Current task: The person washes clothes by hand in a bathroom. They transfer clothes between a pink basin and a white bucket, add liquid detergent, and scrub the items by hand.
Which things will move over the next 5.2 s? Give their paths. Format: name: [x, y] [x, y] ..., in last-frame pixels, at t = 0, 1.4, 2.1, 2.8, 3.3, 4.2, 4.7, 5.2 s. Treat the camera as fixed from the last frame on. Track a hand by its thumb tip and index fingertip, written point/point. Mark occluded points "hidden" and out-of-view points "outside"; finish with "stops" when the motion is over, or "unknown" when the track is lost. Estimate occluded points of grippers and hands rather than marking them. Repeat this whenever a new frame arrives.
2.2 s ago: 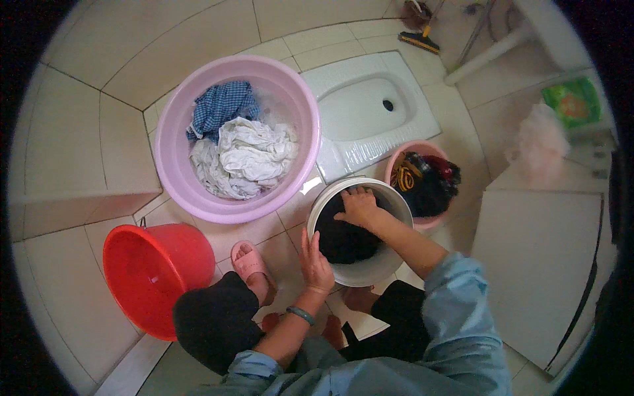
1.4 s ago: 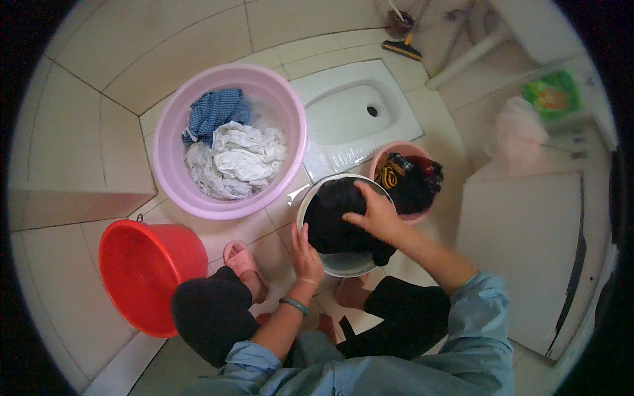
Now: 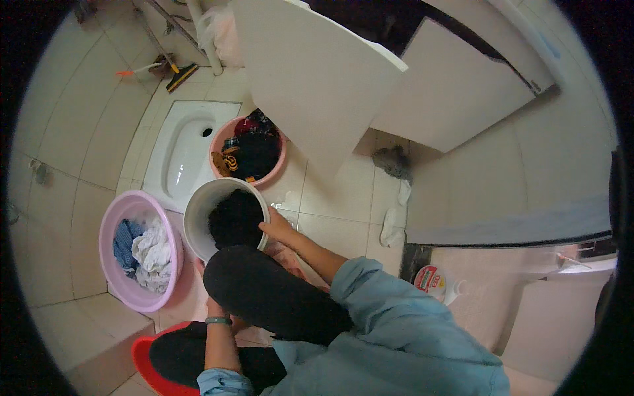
white plastic bucket: [227, 222] [378, 219] [333, 201] stops
large lilac-pink basin: [140, 251] [140, 251] [140, 251] [141, 246] [139, 255] [160, 243] stops
blue checked garment: [125, 244] [125, 244] [125, 244] [125, 244] [125, 244] [154, 237] [153, 242] [157, 259]
white garment: [153, 248] [153, 248] [153, 248] [153, 248] [153, 248] [180, 240] [173, 243] [161, 235]
left hand: [217, 264]/[207, 250] [124, 297]/[108, 282] [119, 271]/[101, 261] [105, 270]/[87, 263] [102, 245]/[91, 237] [166, 241]/[159, 234] [149, 235]/[154, 236] [159, 265]/[150, 266]
right hand: [262, 223]/[269, 204] [411, 241]/[418, 233] [190, 278]/[192, 264] [188, 247]/[188, 252] [206, 244]/[216, 242] [171, 249]/[172, 234] [164, 227]/[174, 228] [161, 249]/[162, 239]

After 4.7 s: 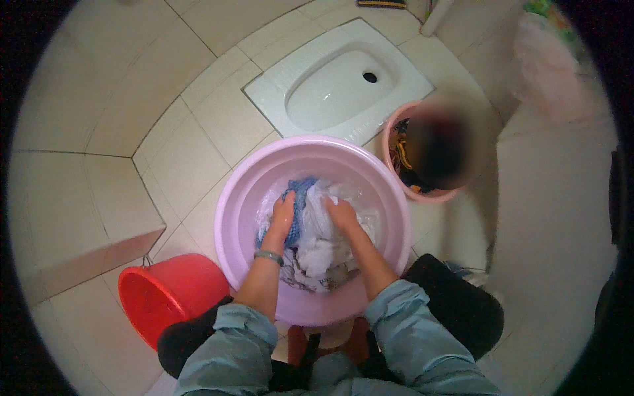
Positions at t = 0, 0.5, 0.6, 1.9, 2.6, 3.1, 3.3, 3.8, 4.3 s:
blue checked garment: [292, 208] [298, 247] [301, 237] [268, 242] [265, 237] [269, 228] [278, 234] [270, 228] [273, 220]
white garment: [322, 226] [342, 231] [340, 224] [328, 235] [333, 230] [331, 229] [342, 234] [346, 229] [323, 239]
left hand: [291, 193]/[291, 193] [292, 252]/[273, 242] [306, 254]/[289, 243] [303, 210]/[302, 218] [307, 209]/[303, 207] [311, 212]/[307, 209] [314, 245]/[308, 237] [318, 204]/[316, 197] [291, 218]/[290, 217]
right hand: [323, 199]/[328, 202] [325, 247]/[336, 235] [322, 246]/[328, 232] [308, 225]/[308, 225] [312, 214]/[312, 208] [319, 212]/[330, 210] [322, 249]/[328, 243] [325, 216]/[326, 206] [313, 212]/[314, 215]

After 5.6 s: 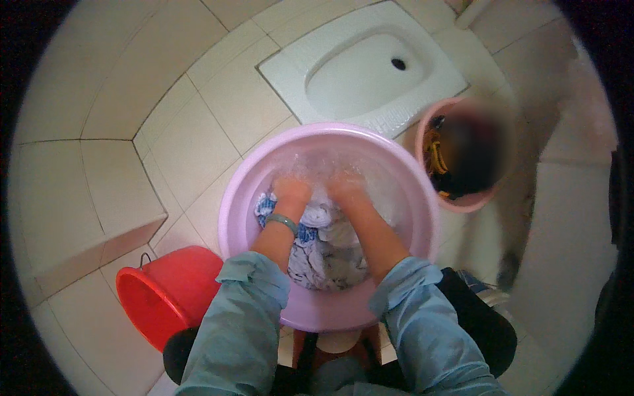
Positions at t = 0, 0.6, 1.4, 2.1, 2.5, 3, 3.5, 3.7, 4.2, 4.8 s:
blue checked garment: [272, 213] [310, 218] [291, 207] [297, 188] [312, 200] [295, 201] [304, 187] [313, 192] [301, 197] [312, 192]
white garment: [332, 210] [354, 238] [343, 200] [354, 206] [370, 267] [360, 216] [350, 225] [370, 246] [358, 215] [362, 241]
pale grey patterned garment: [325, 262] [335, 275] [344, 260] [352, 252] [349, 257] [346, 263] [341, 263] [341, 264] [343, 268] [346, 268]
left hand: [305, 182]/[300, 182] [327, 247]/[326, 247] [323, 195]/[315, 192] [340, 170]/[335, 169] [330, 236]/[324, 226] [340, 201]/[334, 195] [340, 192]/[337, 189] [341, 235]/[337, 227] [340, 212]/[336, 211] [337, 210]/[331, 212]
right hand: [324, 174]/[330, 170] [346, 237]/[355, 225] [348, 184]/[359, 167] [356, 179]/[360, 176] [341, 251]/[346, 241] [345, 190]/[347, 180] [361, 195]/[361, 202] [355, 238]/[357, 235] [348, 207]/[349, 200] [351, 209]/[357, 209]

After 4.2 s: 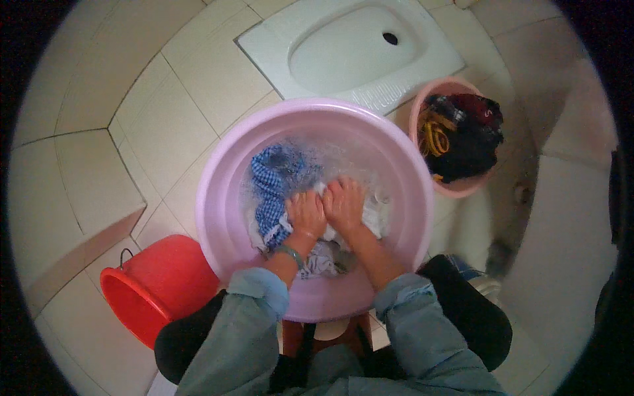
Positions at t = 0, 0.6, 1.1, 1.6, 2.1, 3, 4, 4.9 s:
blue checked garment: [275, 186] [287, 180] [282, 186] [280, 185] [313, 229] [303, 209] [301, 210] [312, 225]
white garment: [335, 210] [340, 239] [341, 220] [328, 222] [328, 222] [346, 217] [353, 172] [339, 173]
pale grey patterned garment: [325, 259] [329, 259] [321, 258] [313, 258] [313, 258] [313, 258] [320, 245] [329, 253]
left hand: [319, 200]/[314, 199] [314, 199]/[308, 200] [317, 214]/[313, 212] [285, 171]/[279, 154] [314, 245]/[303, 233] [311, 157]/[303, 153] [304, 160]/[295, 149] [302, 196]/[295, 194]
right hand: [326, 194]/[328, 186] [329, 197]/[337, 196] [332, 208]/[339, 201] [293, 156]/[299, 141] [328, 255]/[322, 244] [329, 161]/[331, 160] [308, 169]/[308, 159] [312, 199]/[313, 189]

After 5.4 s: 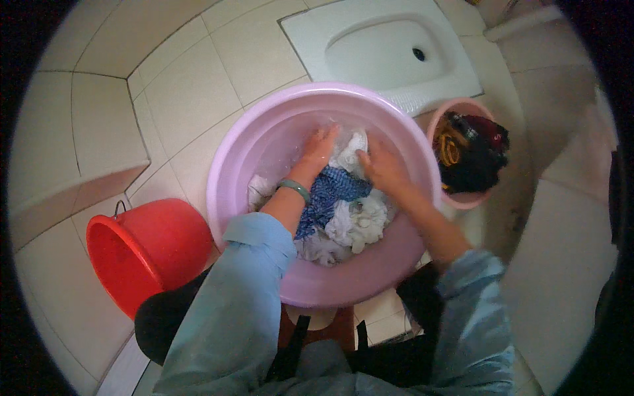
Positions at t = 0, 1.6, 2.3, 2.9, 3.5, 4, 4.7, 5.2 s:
blue checked garment: [329, 194] [283, 189] [297, 195] [289, 193] [301, 208] stops
white garment: [359, 188] [343, 198] [359, 221] [346, 210] [348, 239] stops
white detergent bottle: hidden hidden hidden hidden [397, 374] [397, 374] [399, 376] outside
translucent bottle cap: hidden hidden hidden hidden [400, 385] [400, 385] [414, 384] outside
left hand: [335, 131]/[327, 125] [323, 207]/[328, 186] [333, 219]/[326, 216] [326, 200]/[319, 192] [294, 175]/[292, 157] [307, 163]/[305, 143] [344, 181]/[345, 158] [369, 196]/[368, 171]
right hand: [359, 150]/[367, 136] [331, 206]/[331, 191] [337, 221]/[337, 216] [335, 182]/[336, 176] [375, 184]/[387, 155] [404, 363]/[406, 353] [387, 366]/[389, 365] outside

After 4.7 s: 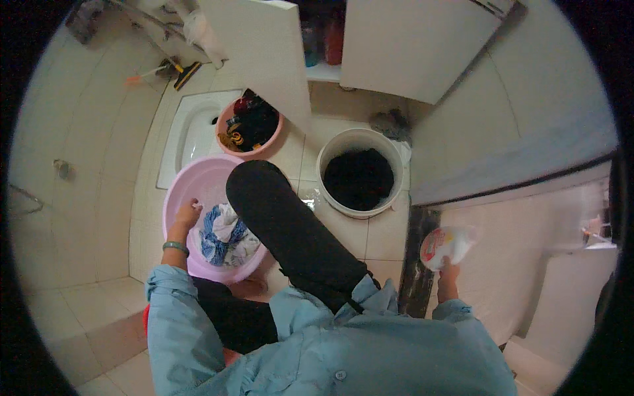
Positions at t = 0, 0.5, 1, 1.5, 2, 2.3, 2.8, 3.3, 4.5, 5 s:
white detergent bottle: [446, 247] [408, 261] [208, 111] [158, 222] [165, 218] [168, 212] [172, 211] [200, 184] [211, 172] [212, 171]
translucent bottle cap: [473, 233] [421, 211] [166, 15] [116, 244] [130, 238] [138, 235] [140, 233] [133, 235] stops
left hand: [199, 208]/[195, 202] [194, 200]/[192, 195] [138, 189]/[147, 177] [138, 230]/[127, 208] [147, 218]/[148, 216] [150, 213]/[157, 215] [146, 212]/[159, 225] [138, 217]/[144, 229] stops
right hand: [444, 256]/[448, 254] [441, 257]/[444, 249] [234, 46]/[254, 9] [162, 206]/[170, 192] [172, 207]/[179, 190] [176, 208]/[181, 187] [181, 204]/[184, 186] [196, 183]/[203, 164] [204, 175]/[210, 155] [204, 174]/[210, 155]

